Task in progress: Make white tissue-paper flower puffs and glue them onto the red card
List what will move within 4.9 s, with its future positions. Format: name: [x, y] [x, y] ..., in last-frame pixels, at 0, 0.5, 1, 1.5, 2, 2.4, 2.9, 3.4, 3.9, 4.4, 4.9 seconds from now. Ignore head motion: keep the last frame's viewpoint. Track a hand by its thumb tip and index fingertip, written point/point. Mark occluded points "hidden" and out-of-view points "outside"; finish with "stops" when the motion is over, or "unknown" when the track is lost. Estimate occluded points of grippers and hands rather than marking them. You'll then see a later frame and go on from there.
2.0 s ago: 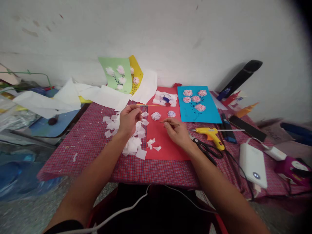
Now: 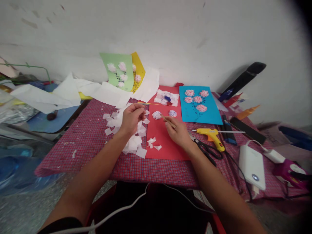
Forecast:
thin wooden stick: [170, 122] [170, 121] [170, 121] [172, 122] [173, 119] [169, 122] [175, 120] [175, 119] [177, 123] [174, 120] [174, 124]
right hand: [166, 124]/[163, 118] [167, 123]/[163, 119] [167, 124]/[163, 119] [169, 123]/[167, 122] [171, 121]/[168, 117] [168, 123]/[164, 119] [173, 121]/[171, 120] [173, 120]/[170, 117] [173, 121]/[170, 117] [172, 121]/[169, 117] [171, 122]/[168, 124]

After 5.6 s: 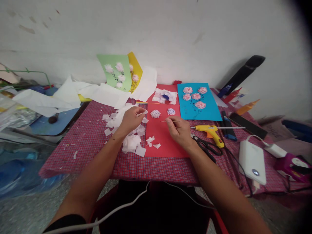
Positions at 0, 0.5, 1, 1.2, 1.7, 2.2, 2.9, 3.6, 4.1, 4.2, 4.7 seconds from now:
thin wooden stick: [172, 122] [172, 121] [171, 120] [169, 120] [170, 120] [172, 118] [176, 116] [174, 120] [172, 116] [172, 118] [170, 123]
small white tissue-paper square: [145, 120] [145, 120] [146, 118] [146, 117] [147, 115] [146, 114] [148, 114] stops

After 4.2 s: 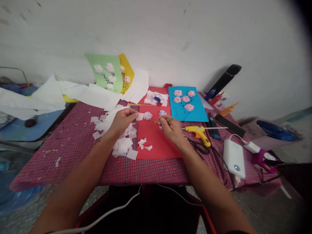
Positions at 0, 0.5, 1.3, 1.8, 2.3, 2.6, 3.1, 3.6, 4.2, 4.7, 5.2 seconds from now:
thin wooden stick: [163, 120] [161, 124] [161, 124] [160, 125] [160, 125] [160, 125] [160, 124] [160, 125] [162, 118] [174, 114] [168, 115]
small white tissue-paper square: [139, 116] [140, 117] [140, 117] [140, 117] [140, 117] [140, 117] [136, 111] stops
left hand: [139, 114]/[138, 115] [140, 115]/[138, 115] [140, 115]/[138, 116] [140, 115]/[138, 115] [140, 115]/[138, 115] [139, 114]/[138, 115] [133, 109]/[132, 110] stops
right hand: [162, 119]/[159, 123] [161, 119]/[159, 126] [159, 120]/[157, 127] [158, 121]/[157, 128] [158, 122]/[157, 129] [158, 121]/[158, 128] [158, 122]/[157, 128] [157, 122]/[155, 130] [160, 120]/[155, 116] [176, 112]/[172, 108] [167, 115]/[162, 111]

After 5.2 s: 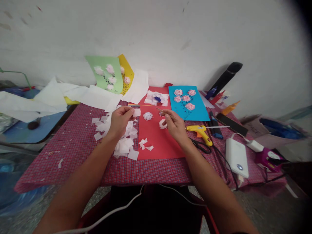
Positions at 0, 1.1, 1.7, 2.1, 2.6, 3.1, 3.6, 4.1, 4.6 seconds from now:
thin wooden stick: [168, 114] [168, 115] [176, 115] [169, 116] [171, 115] [176, 115] [174, 120] [171, 120] [169, 120]
right hand: [167, 115]/[163, 111] [167, 115]/[164, 113] [173, 113]/[169, 118] [167, 115]/[163, 113] [170, 113]/[166, 115] [174, 114]/[170, 118] [173, 119]/[171, 123] [170, 117]/[169, 120] [168, 118]/[167, 121]

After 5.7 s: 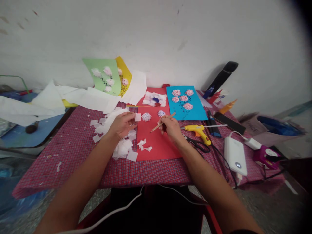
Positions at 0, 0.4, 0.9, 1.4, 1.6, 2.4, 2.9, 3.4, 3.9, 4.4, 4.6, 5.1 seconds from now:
right hand: [162, 120]/[161, 123] [161, 120]/[160, 123] [162, 120]/[161, 123] [162, 119]/[161, 123] [162, 119]/[161, 123] [161, 118]/[160, 116] [160, 118]/[159, 118] [159, 120]/[158, 119] [158, 121]/[154, 119] [158, 122]/[154, 120] [159, 121]/[156, 122] [161, 120]/[161, 127]

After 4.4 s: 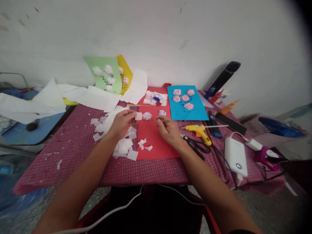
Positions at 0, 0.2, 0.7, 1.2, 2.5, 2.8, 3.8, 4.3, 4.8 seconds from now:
right hand: [158, 121]/[155, 119] [159, 120]/[156, 122] [162, 120]/[161, 126] [162, 119]/[160, 124] [157, 123]/[153, 122] stops

